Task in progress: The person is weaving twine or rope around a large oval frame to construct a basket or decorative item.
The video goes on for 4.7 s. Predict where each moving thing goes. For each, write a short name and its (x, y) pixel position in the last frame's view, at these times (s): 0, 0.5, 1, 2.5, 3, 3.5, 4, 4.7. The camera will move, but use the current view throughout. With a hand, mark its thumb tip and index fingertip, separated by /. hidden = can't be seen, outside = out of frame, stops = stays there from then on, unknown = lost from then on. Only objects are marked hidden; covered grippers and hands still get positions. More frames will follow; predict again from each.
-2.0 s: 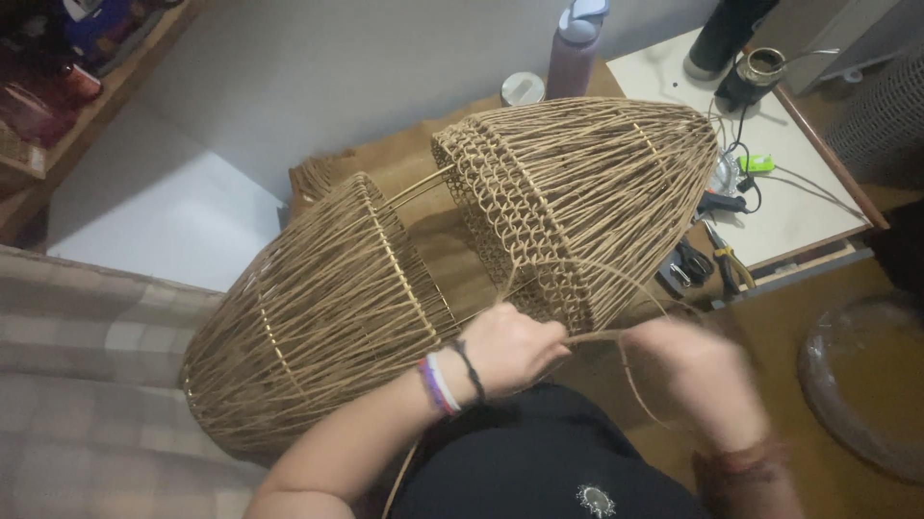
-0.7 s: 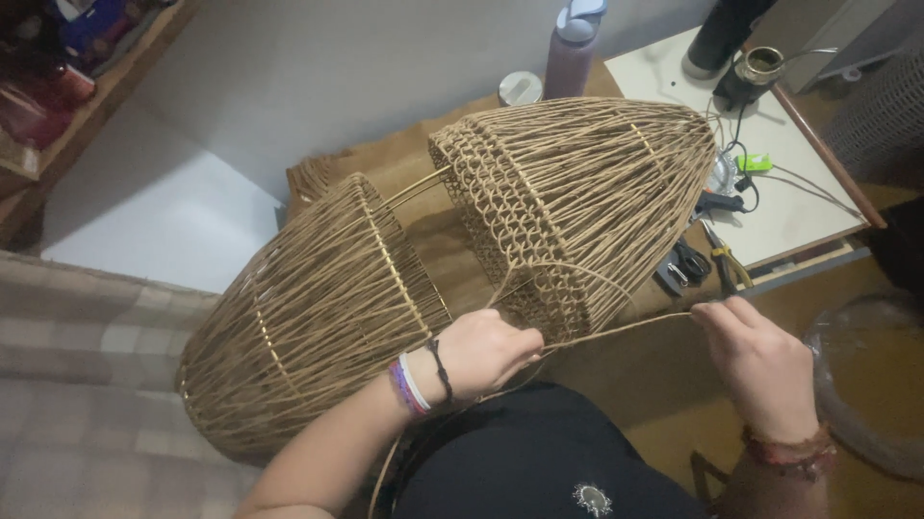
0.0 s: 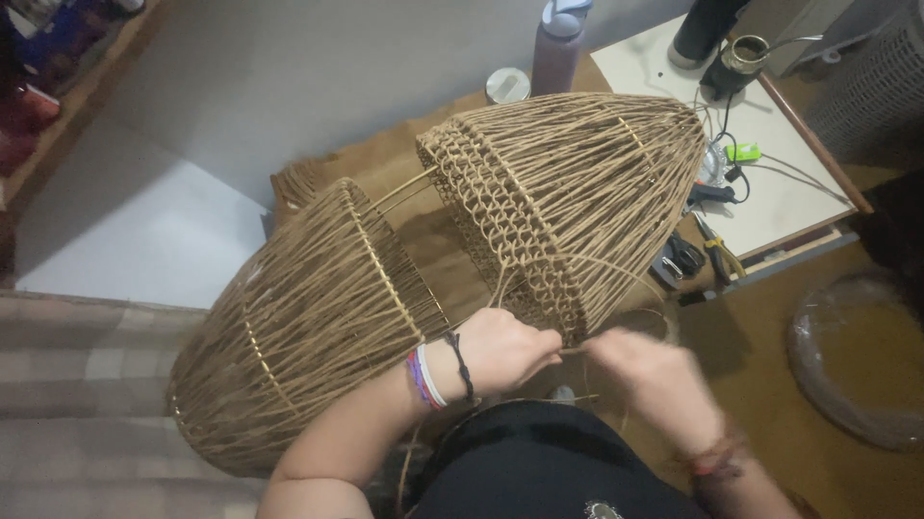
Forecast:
long strand of tan twine: (575, 350) (604, 332) (605, 336) (565, 341) (574, 325) (566, 343) (572, 328) (529, 370)
left hand: (559, 361)/(541, 350) (552, 353)/(530, 349) (545, 349)/(531, 344) (553, 352)/(534, 342) (545, 344)/(527, 337) (529, 343)/(511, 340) (531, 353)/(519, 344) (425, 341)/(437, 295)
right hand: (611, 370)/(591, 352) (689, 334)/(668, 318) (672, 335)/(664, 317) (594, 356)/(580, 352) (639, 321)/(621, 311) (660, 306)/(660, 300) (650, 299)/(654, 297) (600, 332)/(577, 347)

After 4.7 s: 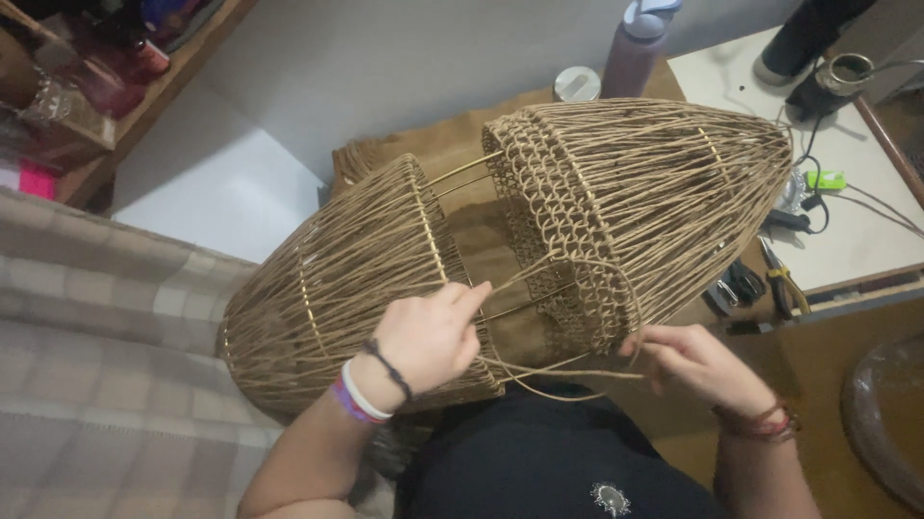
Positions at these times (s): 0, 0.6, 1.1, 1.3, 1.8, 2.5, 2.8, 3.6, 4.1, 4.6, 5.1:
long strand of tan twine: (570, 373) (520, 344) (541, 297) (535, 306) (546, 295) (554, 291) (554, 280) (552, 278) (550, 280) (563, 286) (564, 302)
left hand: (471, 328)/(488, 285) (509, 310)/(500, 293) (539, 333)/(516, 299) (498, 314)/(486, 322) (532, 312)/(524, 290) (479, 309)/(497, 307) (567, 307)/(531, 281) (520, 280)/(512, 284) (519, 296)/(501, 293) (540, 297)/(538, 290) (538, 319)/(538, 324)
right hand: (648, 347)/(622, 359) (574, 371)/(557, 340) (552, 365)/(539, 346) (553, 359)/(541, 345) (552, 355)/(543, 334) (630, 304)/(601, 321) (614, 301)/(590, 324) (592, 300)/(574, 295) (573, 300)/(568, 284) (579, 287)/(567, 284) (578, 288)/(568, 289)

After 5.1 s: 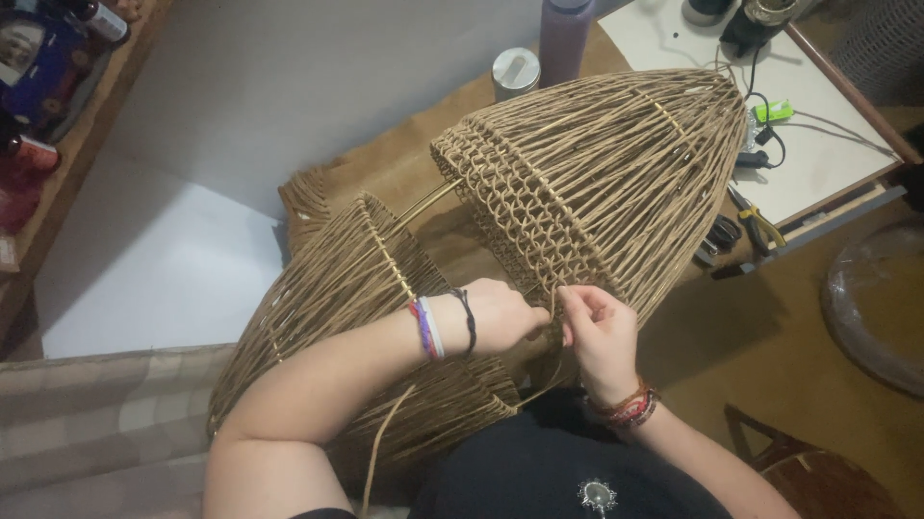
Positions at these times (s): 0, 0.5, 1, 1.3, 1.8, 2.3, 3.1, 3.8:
long strand of tan twine: (553, 306) (561, 323) (482, 385) (477, 403) (471, 405) (561, 299) (600, 337) (587, 300)
left hand: (531, 328)/(532, 331) (546, 341)/(536, 342) (555, 268)/(555, 273) (552, 288)/(557, 276) (552, 294)/(561, 291) (550, 307)/(553, 295) (572, 356)/(562, 356) (602, 354)/(595, 333)
right hand: (564, 289)/(554, 291) (565, 293)/(552, 297) (604, 323)/(579, 303) (622, 306)/(593, 278) (603, 282)/(600, 270) (563, 301)/(562, 285) (718, 277)/(710, 285) (627, 359)/(604, 322)

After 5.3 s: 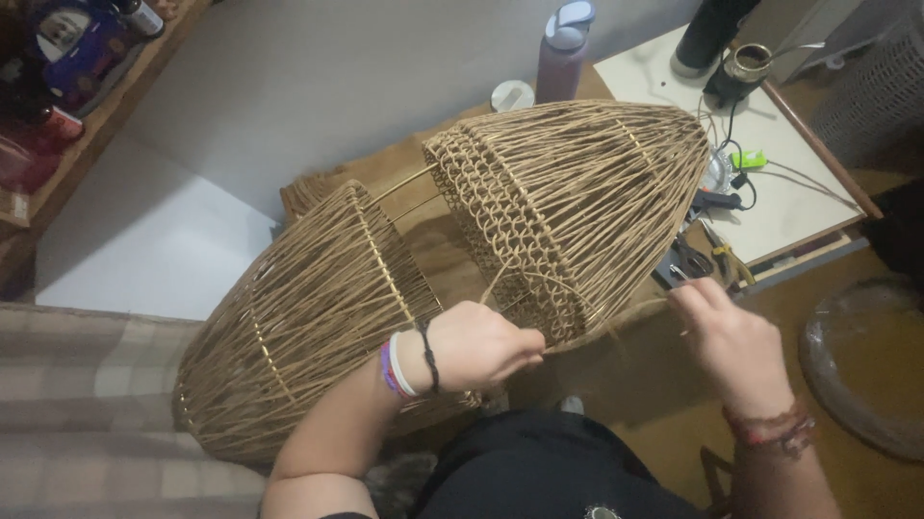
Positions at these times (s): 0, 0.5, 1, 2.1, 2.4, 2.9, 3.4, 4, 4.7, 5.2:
long strand of tan twine: (585, 340) (571, 290) (567, 336) (562, 296) (584, 322) (563, 335) (583, 322) (581, 327) (584, 312) (569, 325)
left hand: (537, 359)/(525, 353) (550, 352)/(534, 341) (552, 347)/(539, 333) (552, 340)/(539, 330) (543, 339)/(530, 332) (552, 347)/(540, 336) (541, 337)/(529, 329) (546, 341)/(535, 336) (531, 333)/(523, 327) (546, 339)/(535, 328)
right hand: (685, 325)/(676, 301) (578, 373)/(561, 345) (609, 351)/(586, 337) (601, 355)/(579, 308) (669, 315)/(639, 283) (585, 366)/(569, 342) (638, 338)/(629, 310) (644, 339)/(608, 302) (679, 323)/(660, 298) (631, 367)/(586, 304)

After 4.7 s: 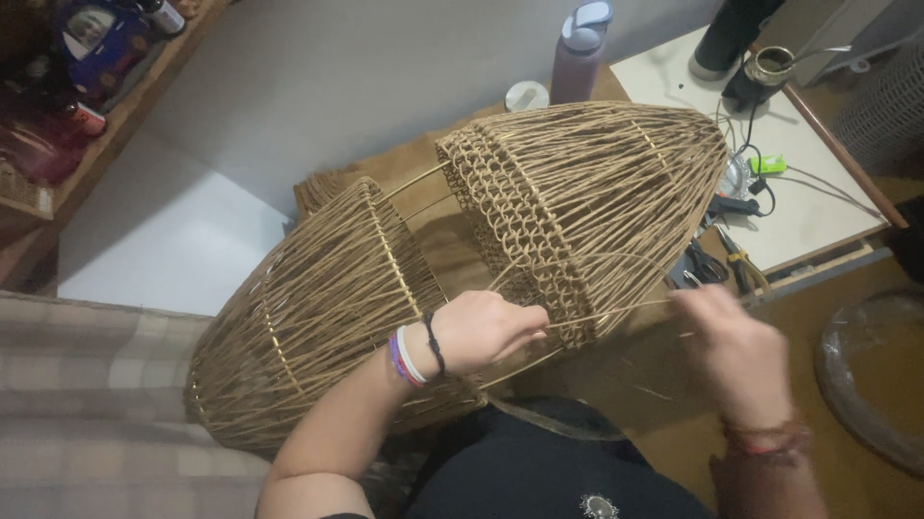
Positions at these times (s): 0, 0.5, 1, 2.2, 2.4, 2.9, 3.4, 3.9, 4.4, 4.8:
long strand of tan twine: (595, 316) (579, 328) (567, 351) (495, 276) (510, 325) (477, 297) (500, 289) (515, 283) stops
left hand: (541, 336)/(532, 329) (555, 342)/(545, 330) (504, 351)/(493, 361) (480, 299)/(461, 302) (503, 323)/(493, 322) (450, 276)/(437, 305) (491, 303)/(487, 280) (473, 296)/(465, 296) (492, 274)/(491, 277) (491, 277)/(484, 282)
right hand: (692, 330)/(672, 303) (642, 373)/(597, 307) (652, 340)/(658, 342) (545, 382)/(518, 348) (548, 376)/(521, 347) (514, 351)/(505, 321) (509, 364)/(495, 332) (557, 320)/(533, 326) (574, 304)/(547, 324) (574, 292)/(551, 313)

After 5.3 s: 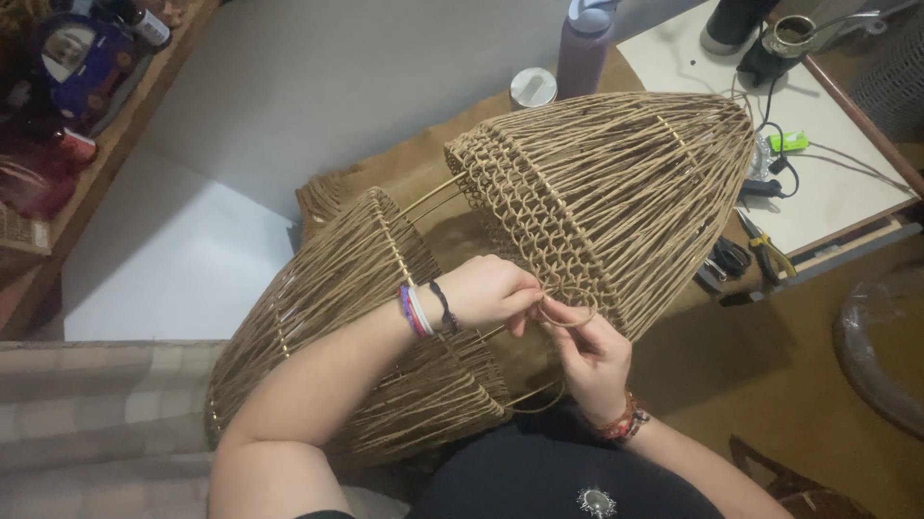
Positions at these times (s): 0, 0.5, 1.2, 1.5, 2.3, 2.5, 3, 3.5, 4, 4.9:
long strand of tan twine: (549, 306) (534, 296) (538, 299) (546, 306) (533, 311) (531, 312) (540, 317) (551, 307) (562, 309) (547, 314)
left hand: (540, 294)/(533, 316) (520, 303)/(501, 307) (525, 303)/(519, 303) (526, 323)/(524, 324) (546, 326)/(526, 332) (555, 280)/(532, 273) (566, 294)/(540, 303) (546, 314)/(537, 315) (557, 329)/(542, 330) (558, 294)/(551, 295)
right hand: (545, 321)/(548, 299) (565, 304)/(550, 297) (562, 299)/(546, 301) (559, 301)/(550, 300) (542, 312)/(535, 309) (540, 314)/(533, 322) (560, 310)/(544, 333) (558, 305)/(550, 303) (567, 297)/(555, 303) (549, 321)/(543, 329)

